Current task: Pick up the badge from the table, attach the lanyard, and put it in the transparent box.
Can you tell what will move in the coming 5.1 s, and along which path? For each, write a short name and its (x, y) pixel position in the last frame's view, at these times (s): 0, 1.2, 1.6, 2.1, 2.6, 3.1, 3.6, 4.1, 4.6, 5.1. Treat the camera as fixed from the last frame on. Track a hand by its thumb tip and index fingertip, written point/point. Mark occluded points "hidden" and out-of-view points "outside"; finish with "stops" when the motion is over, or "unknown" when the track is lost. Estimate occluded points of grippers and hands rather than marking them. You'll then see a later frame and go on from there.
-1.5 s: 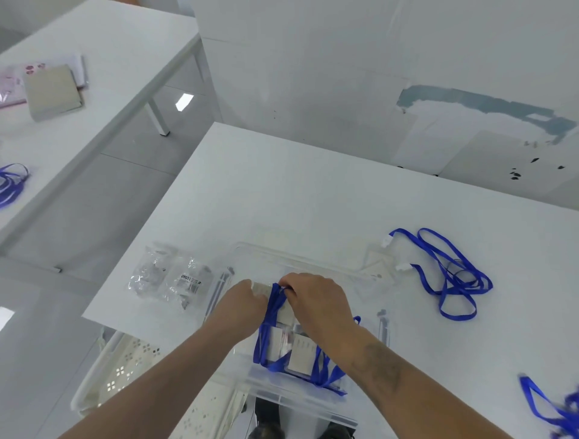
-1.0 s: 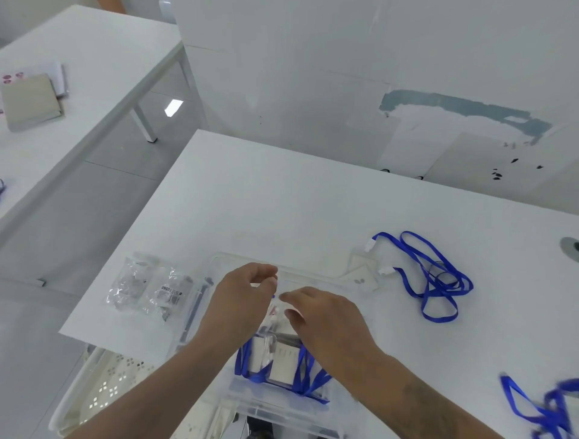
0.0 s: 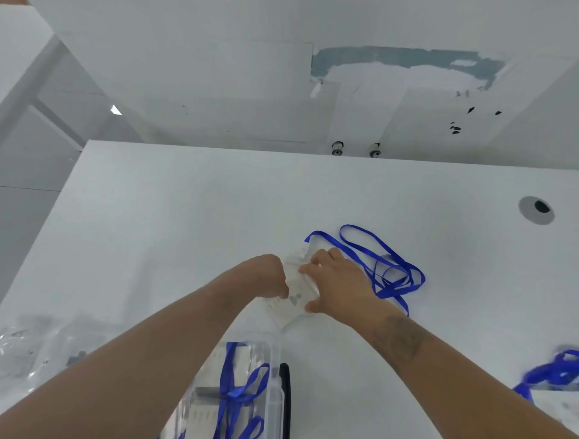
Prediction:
white card badge with blue lanyard: (291, 299) (371, 255) (373, 240) (339, 332) (250, 307) (203, 374) (224, 366) (231, 368) stops
left hand: (286, 292)/(279, 280) (363, 243)/(353, 249) (367, 247)/(367, 242) (328, 336)/(328, 326) (231, 310)/(227, 307) (160, 378)/(162, 375) (194, 358)/(195, 355) (225, 337)/(222, 348) (283, 267)/(277, 260) (291, 262)/(286, 250)
right hand: (303, 301)/(300, 261) (414, 241)/(397, 248) (397, 275)/(399, 309) (376, 275)/(374, 280) (262, 364)/(256, 358) (195, 373)/(187, 366) (235, 376)/(222, 378) (241, 333)/(242, 327) (323, 256)/(308, 246) (309, 252)/(304, 246)

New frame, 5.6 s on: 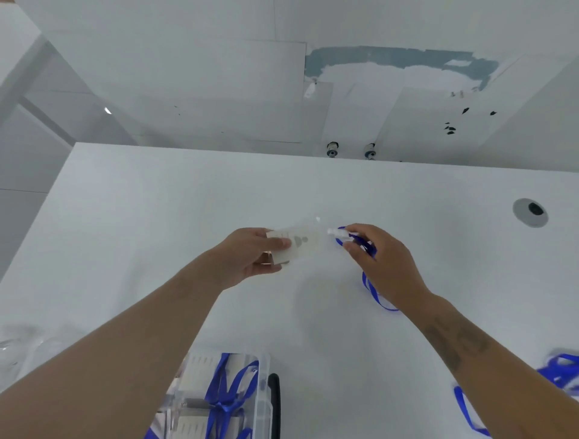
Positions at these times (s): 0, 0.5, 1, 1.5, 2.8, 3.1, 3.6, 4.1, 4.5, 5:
white card badge with blue lanyard: (297, 243) (354, 268) (384, 321) (353, 428) outside outside outside outside hidden hidden
left hand: (291, 245)/(294, 243) (342, 259)/(340, 262) (366, 313)/(371, 308) (332, 383)/(336, 377) outside (186, 437)/(165, 437) outside/(126, 408) outside outside outside
right hand: (350, 240)/(345, 233) (340, 298)/(355, 325) (399, 319)/(408, 342) (383, 342)/(378, 348) (191, 425)/(193, 421) (225, 418)/(221, 409) outside/(150, 419) outside outside outside

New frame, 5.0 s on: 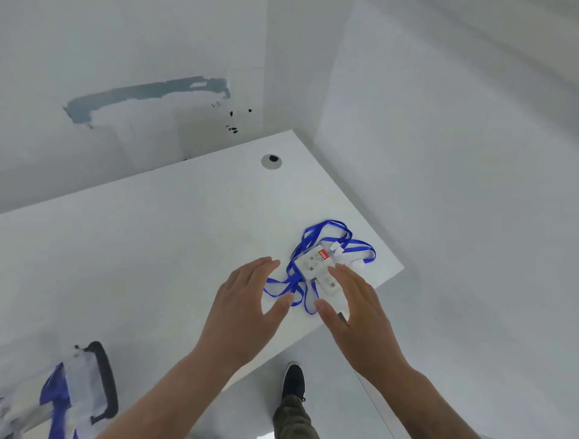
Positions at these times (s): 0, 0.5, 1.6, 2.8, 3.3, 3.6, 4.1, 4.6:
red-logo badge with blue lanyard: (314, 261) (318, 259) (288, 219) (199, 191) (171, 155) (180, 204) (100, 242) outside
left hand: (289, 291)/(278, 256) (323, 261)/(310, 240) (273, 211)/(270, 212) (180, 176)/(170, 181) (153, 156)/(142, 161) (164, 193)/(156, 198) (79, 242)/(66, 251) outside
right hand: (317, 299)/(328, 265) (327, 259)/(322, 234) (315, 208)/(307, 200) (198, 169)/(193, 176) (189, 189)/(183, 206) (188, 170)/(183, 176) (126, 270)/(137, 282) outside

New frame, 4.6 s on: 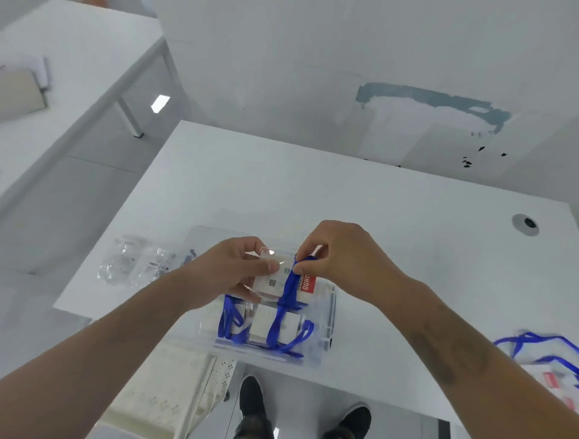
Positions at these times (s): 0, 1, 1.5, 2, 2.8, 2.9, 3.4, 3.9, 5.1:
red-logo badge with blue lanyard: (287, 279) (274, 327) stops
red-logo badge with blue lanyard: (543, 379) (543, 379) (543, 380) (544, 382) outside outside (576, 234) (565, 245) (415, 272)
left hand: (279, 266)/(272, 266) (271, 280)/(265, 267) (447, 301)/(440, 276) (558, 371)/(546, 344) outside outside (548, 225)/(548, 230) (548, 244)/(549, 243) (383, 263)/(387, 261)
right hand: (292, 269)/(298, 264) (280, 297)/(281, 273) (479, 333)/(485, 298) (578, 398)/outside outside outside outside (562, 240)/(570, 241) (429, 250)/(431, 251)

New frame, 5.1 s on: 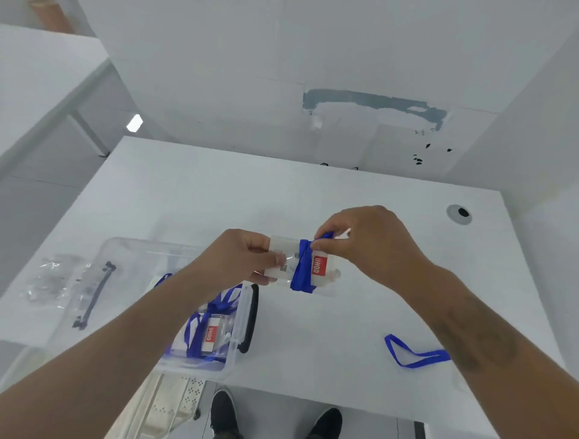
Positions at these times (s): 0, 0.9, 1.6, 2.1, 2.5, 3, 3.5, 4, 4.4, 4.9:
red-logo badge with blue lanyard: (303, 264) (150, 325) (152, 330) stops
red-logo badge with blue lanyard: (476, 380) (476, 380) (476, 380) (476, 380) (476, 380) (481, 388) (469, 315) (424, 245) (378, 248) (367, 223)
left hand: (281, 259)/(285, 257) (123, 309)/(129, 296) (170, 270)/(178, 256) (369, 300)/(374, 287) (460, 352)/(461, 336) (476, 380)/(479, 351) (463, 310)/(464, 310) (419, 249)/(422, 249) (360, 242)/(367, 245) (355, 233)/(356, 234)
right hand: (313, 242)/(317, 243) (152, 301)/(153, 299) (181, 301)/(186, 283) (416, 334)/(420, 302) (501, 389)/(504, 360) (487, 390)/(490, 368) (522, 319)/(504, 315) (445, 267)/(428, 266) (406, 263)/(400, 277) (377, 259)/(370, 285)

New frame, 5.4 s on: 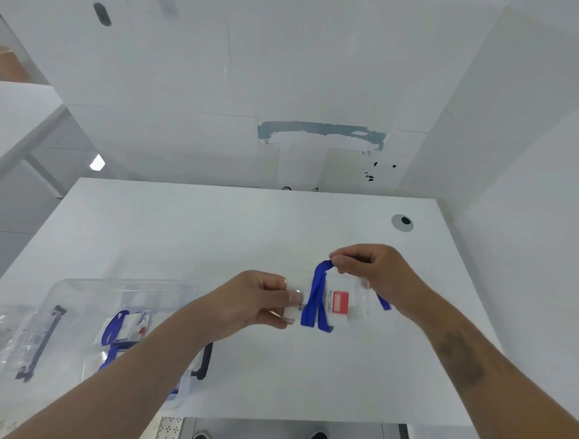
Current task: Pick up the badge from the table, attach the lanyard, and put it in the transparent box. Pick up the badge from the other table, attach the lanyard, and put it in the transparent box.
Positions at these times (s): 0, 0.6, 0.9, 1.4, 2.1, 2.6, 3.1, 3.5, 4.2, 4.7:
red-logo badge with blue lanyard: (324, 300) (292, 312) (194, 328) (120, 326) stops
left hand: (301, 298)/(302, 306) (268, 308)/(272, 312) (162, 326)/(160, 333) (74, 327)/(85, 319) (95, 325)/(91, 297) (78, 315)/(82, 282) (68, 356)/(66, 304) (27, 377)/(30, 316) outside outside
right hand: (334, 260)/(330, 263) (300, 288)/(301, 290) (186, 307)/(182, 306) (107, 301)/(106, 300) (111, 309)/(120, 298) (104, 326)/(123, 302) (116, 373)/(161, 311) (91, 404)/(146, 332) outside outside

